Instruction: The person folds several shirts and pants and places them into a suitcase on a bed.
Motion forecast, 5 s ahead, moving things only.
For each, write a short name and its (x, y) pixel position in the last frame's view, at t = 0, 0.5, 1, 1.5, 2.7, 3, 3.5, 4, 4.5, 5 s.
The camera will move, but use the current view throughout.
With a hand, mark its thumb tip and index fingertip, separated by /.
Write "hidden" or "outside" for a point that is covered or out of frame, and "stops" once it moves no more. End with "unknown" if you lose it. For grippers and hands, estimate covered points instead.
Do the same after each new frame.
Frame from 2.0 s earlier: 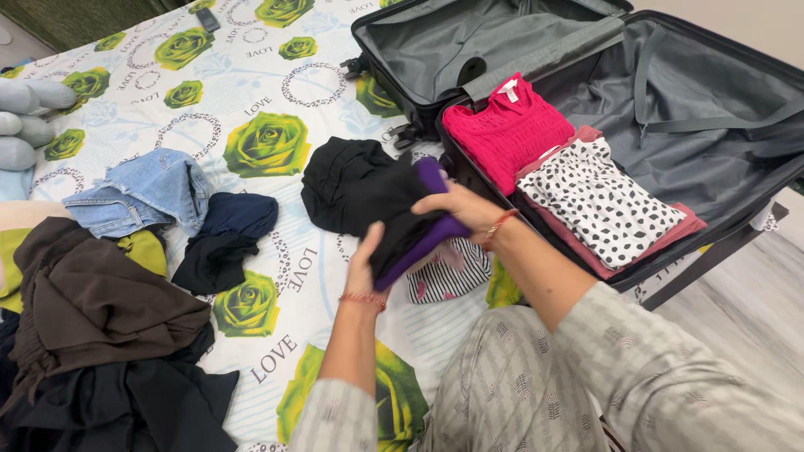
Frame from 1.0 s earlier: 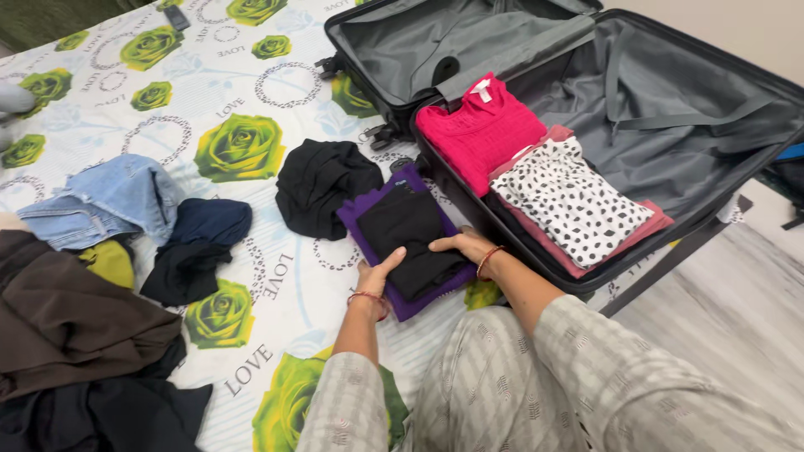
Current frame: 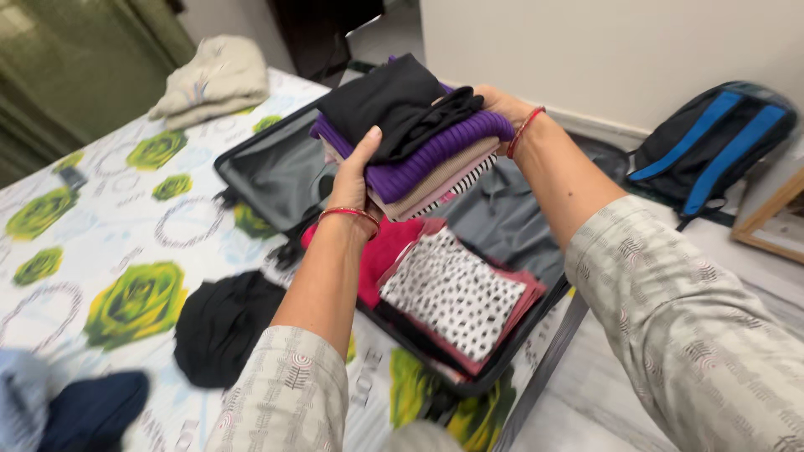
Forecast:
stack of folded clothes, black and purple on top: (408, 132) (448, 152) (428, 189) (428, 185) (422, 196) stops
left hand: (375, 130)/(388, 129) (432, 154)/(427, 152) (425, 209)/(391, 213) (415, 217)/(382, 208) (414, 348)/(375, 286) outside outside outside outside outside
right hand: (449, 103)/(437, 111) (474, 130)/(463, 137) (455, 187)/(445, 179) (453, 166)/(445, 139) (388, 304)/(380, 286) outside outside outside outside outside

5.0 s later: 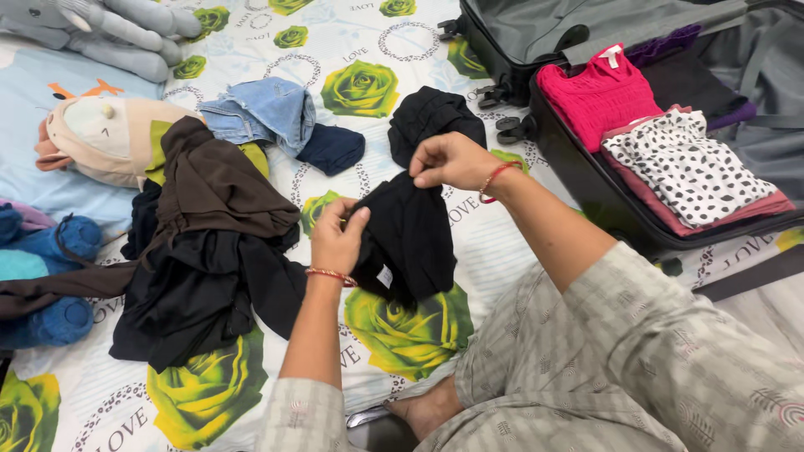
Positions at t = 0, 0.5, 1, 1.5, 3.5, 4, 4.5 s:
black T-shirt with white label: (404, 241) (409, 268) (401, 268) (399, 265) (443, 107) (333, 226) (349, 226)
left hand: (365, 215)/(358, 211) (388, 253)/(381, 234) (360, 241)/(356, 227) (344, 209)/(348, 200) (344, 127)/(355, 128) (267, 301)/(290, 313) (305, 313)/(295, 300)
right hand: (420, 183)/(416, 176) (388, 274)/(386, 242) (411, 221)/(409, 213) (396, 219)/(405, 192) unknown

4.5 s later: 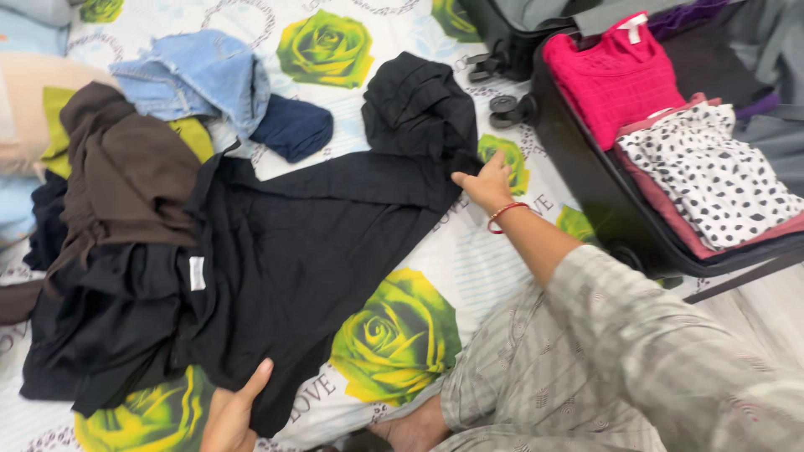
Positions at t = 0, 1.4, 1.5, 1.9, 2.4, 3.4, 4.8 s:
black T-shirt with white label: (314, 257) (334, 278) (332, 274) (334, 259) (352, 221) (336, 246) (348, 256)
left hand: (267, 368)/(254, 345) (253, 403)/(257, 395) (247, 400)/(252, 390) (210, 353)/(234, 333) (214, 283)/(233, 273) (162, 353)/(156, 359) (346, 268)/(340, 262)
right hand: (455, 176)/(500, 151) (433, 134)/(428, 117) (448, 187)/(440, 180) (487, 246)/(476, 236) (459, 171)/(464, 156) (489, 192)/(493, 192) (431, 217)/(428, 209)

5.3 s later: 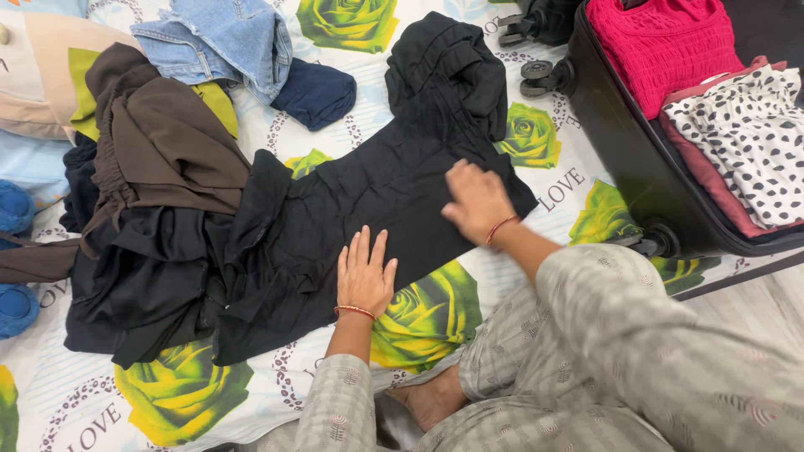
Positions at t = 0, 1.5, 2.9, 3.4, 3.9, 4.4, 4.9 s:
black T-shirt with white label: (371, 220) (387, 213) (378, 216) (369, 215) (385, 214) (386, 218) (381, 238)
left hand: (394, 262)/(384, 231) (261, 327)/(262, 277) (275, 294)/(270, 272) (321, 264)/(306, 234) (310, 189)/(299, 166) (291, 186)/(286, 178) (328, 265)/(329, 253)
right hand: (449, 214)/(454, 176) (338, 284)/(337, 287) (325, 280)/(312, 243) (430, 164)/(426, 131) (441, 107)/(430, 84) (451, 104)/(445, 97) (502, 166)/(494, 157)

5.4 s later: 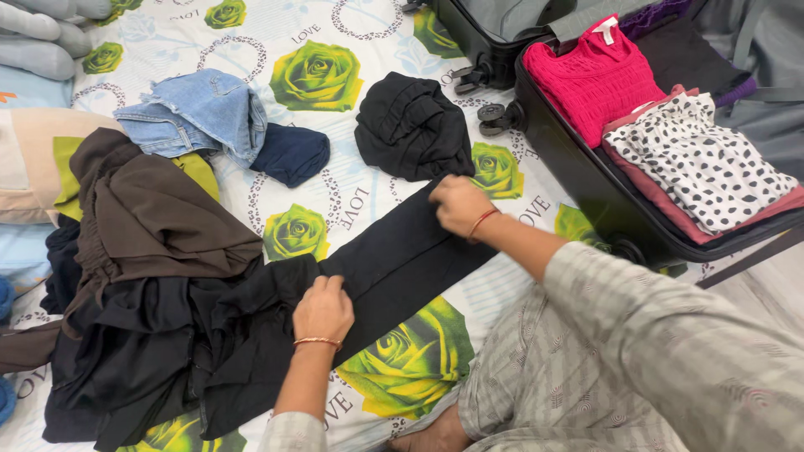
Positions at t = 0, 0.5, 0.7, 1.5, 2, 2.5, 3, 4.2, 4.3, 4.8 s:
black T-shirt with white label: (371, 286) (375, 281) (375, 281) (372, 284) (360, 282) (346, 295) (353, 289) stops
left hand: (344, 291)/(343, 281) (322, 253)/(314, 254) (324, 258)/(315, 252) (336, 293)/(340, 285) (253, 325)/(228, 301) (217, 314)/(215, 302) (168, 323)/(176, 311) (268, 297)/(264, 286) (278, 307)/(266, 286) (281, 322)/(258, 299)
right hand: (442, 206)/(434, 200) (442, 203)/(444, 174) (441, 195)/(446, 166) (383, 231)/(379, 214) (318, 284)/(312, 274) (292, 264)/(297, 255) (275, 319)/(279, 318) (282, 309)/(265, 282) (286, 320)/(269, 289) (380, 241)/(386, 213)

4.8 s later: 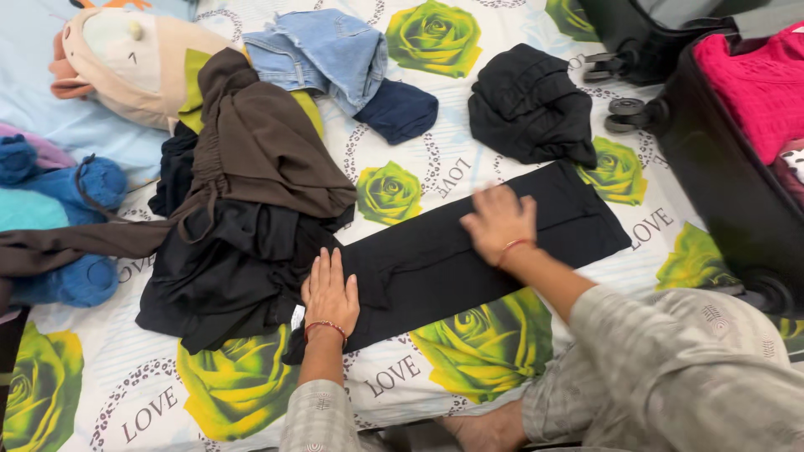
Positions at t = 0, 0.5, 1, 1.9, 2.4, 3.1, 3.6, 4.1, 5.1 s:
black T-shirt with white label: (452, 261) (452, 261) (460, 265) (510, 234) (510, 228) (509, 229) (512, 239) (512, 239) (472, 280)
left hand: (354, 278)/(336, 250) (353, 282)/(336, 254) (307, 342)/(281, 346) (589, 241)/(567, 215) (529, 227)/(521, 196) (502, 236)/(484, 205) (498, 246)/(480, 205) (470, 229)/(435, 212) (438, 287)/(404, 262)
right hand: (468, 220)/(479, 193) (517, 204)/(528, 189) (347, 339)/(339, 275) (538, 232)/(523, 233) (541, 226)/(543, 237) (584, 168)/(587, 170) (494, 232)/(499, 202) (554, 192)/(559, 170) (473, 265)/(444, 263)

